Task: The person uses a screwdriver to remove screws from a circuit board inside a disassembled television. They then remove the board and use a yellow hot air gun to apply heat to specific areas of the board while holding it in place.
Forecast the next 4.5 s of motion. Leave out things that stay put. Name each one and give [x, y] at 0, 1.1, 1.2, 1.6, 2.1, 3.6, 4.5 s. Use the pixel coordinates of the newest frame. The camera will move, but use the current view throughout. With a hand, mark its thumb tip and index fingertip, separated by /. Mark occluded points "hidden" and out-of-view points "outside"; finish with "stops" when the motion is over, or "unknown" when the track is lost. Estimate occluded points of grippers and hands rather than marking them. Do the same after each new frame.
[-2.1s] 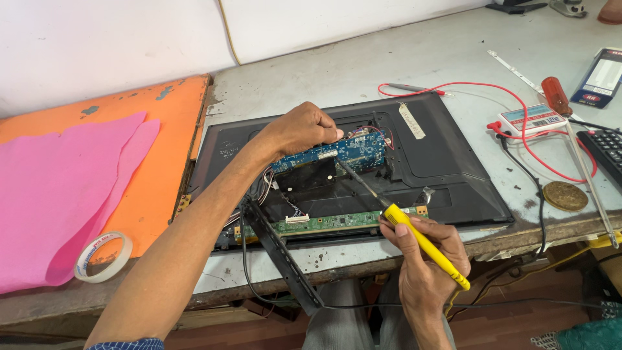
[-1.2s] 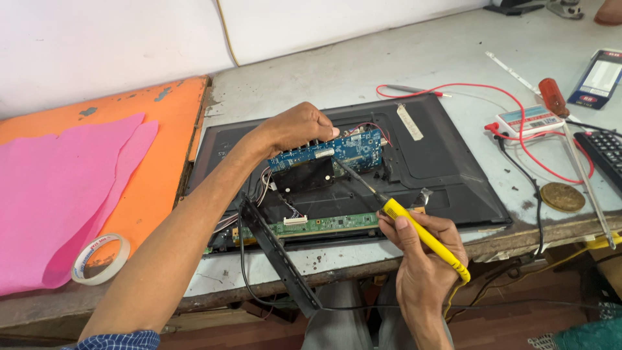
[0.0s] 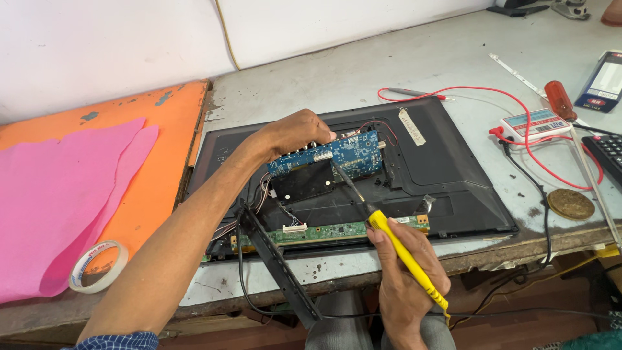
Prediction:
yellow soldering iron: [390, 233] [397, 226] [400, 226] [397, 228] [399, 231] [398, 231] [389, 234]
left hand: [333, 140]/[315, 152] [335, 140]/[315, 154] [332, 141]/[313, 155] [333, 144]/[309, 150] [323, 146]/[329, 152] [322, 161]/[334, 151] [326, 151]/[334, 149]
right hand: [382, 233]/[390, 219] [398, 224]/[401, 212] [401, 222]/[402, 211] [400, 226]/[403, 213] [401, 228]/[404, 216] [400, 229]/[404, 218] [385, 233]/[394, 219]

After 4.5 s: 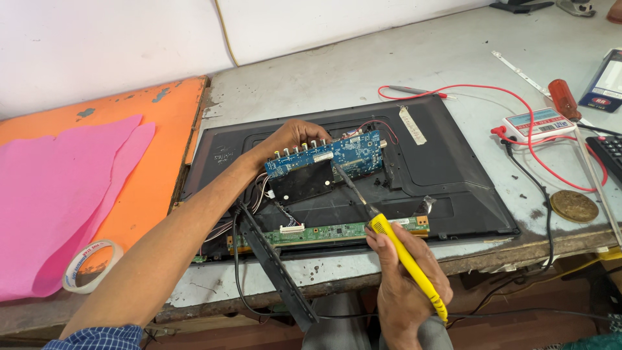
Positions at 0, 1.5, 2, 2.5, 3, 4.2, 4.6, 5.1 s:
left hand: [326, 150]/[333, 149] [325, 149]/[328, 152] [324, 151]/[327, 152] [315, 153]/[326, 151] [320, 152]/[328, 146] [321, 155]/[330, 147] [319, 155]/[330, 145] [314, 155]/[326, 148]

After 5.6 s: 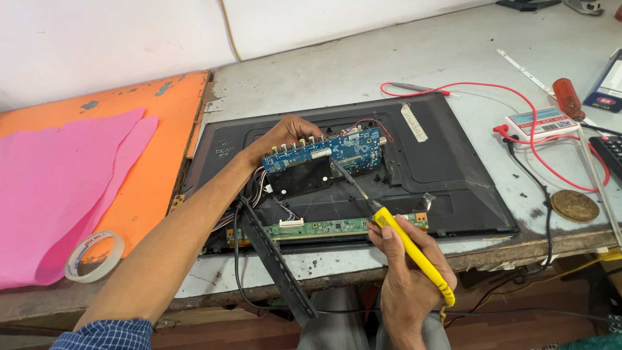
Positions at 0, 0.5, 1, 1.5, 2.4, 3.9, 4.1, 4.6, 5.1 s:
left hand: [319, 151]/[327, 147] [322, 145]/[327, 144] [322, 147]/[326, 146] [321, 151]/[324, 148] [321, 148]/[327, 144] [323, 154]/[330, 151] [323, 152]/[331, 147] [321, 127]/[327, 150] [328, 138]/[317, 152]
right hand: [390, 228]/[397, 216] [386, 228]/[393, 218] [390, 227]/[396, 215] [404, 219]/[404, 209] [399, 220]/[401, 210] stops

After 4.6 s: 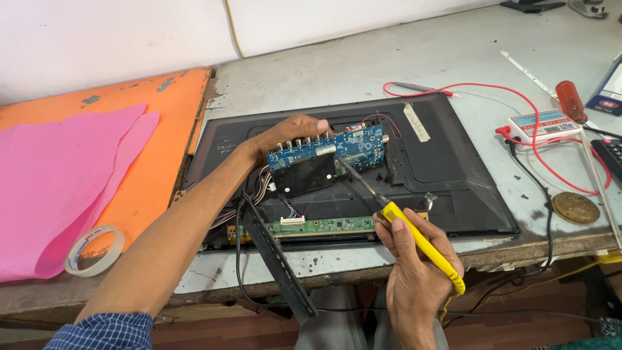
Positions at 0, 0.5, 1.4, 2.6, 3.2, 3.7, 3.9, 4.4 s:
left hand: [325, 125]/[331, 148] [332, 137]/[321, 150] [325, 155]/[336, 144] [320, 157]/[334, 143] [325, 152]/[334, 148] [328, 148]/[334, 147] stops

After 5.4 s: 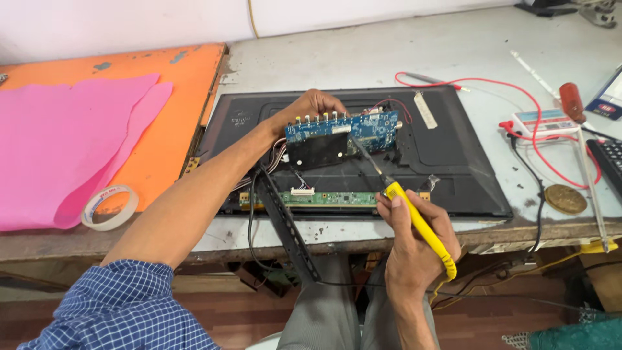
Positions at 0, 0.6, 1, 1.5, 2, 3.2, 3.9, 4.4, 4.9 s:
left hand: [339, 130]/[348, 122] [342, 131]/[355, 127] [343, 131]/[353, 128] [344, 134]/[354, 127] [343, 135]/[355, 126] [366, 127]/[322, 124] [364, 118]/[327, 128] [349, 104]/[348, 123] [340, 130]/[352, 125]

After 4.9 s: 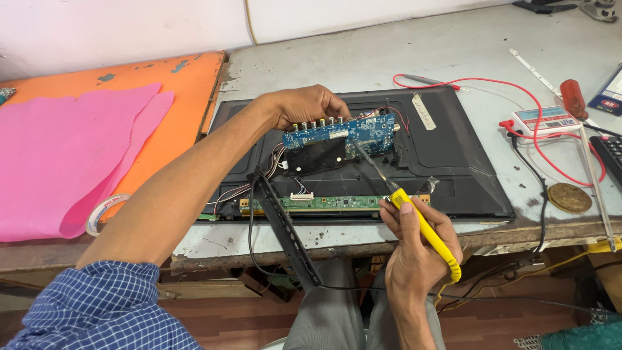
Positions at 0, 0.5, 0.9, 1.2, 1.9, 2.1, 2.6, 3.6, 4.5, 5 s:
yellow soldering iron: [407, 208] [410, 203] [411, 201] [413, 200] [416, 196] [415, 196] [413, 197] [410, 199] [397, 210] [404, 207]
left hand: [339, 133]/[351, 128] [341, 134]/[351, 130] [341, 136]/[350, 129] [344, 132]/[352, 128] [355, 111]/[351, 131] [356, 113]/[352, 130] [355, 112]/[350, 132] [357, 113]/[348, 133] [357, 115]/[334, 133] [355, 117]/[337, 133]
right hand: [411, 205]/[413, 198] [417, 199]/[415, 193] [420, 197]/[416, 193] [424, 196]/[418, 193] [433, 191]/[419, 195] [430, 192]/[418, 194] [425, 193]/[420, 192] [419, 196]/[418, 191] [397, 208]/[403, 197] [404, 207]/[408, 193]

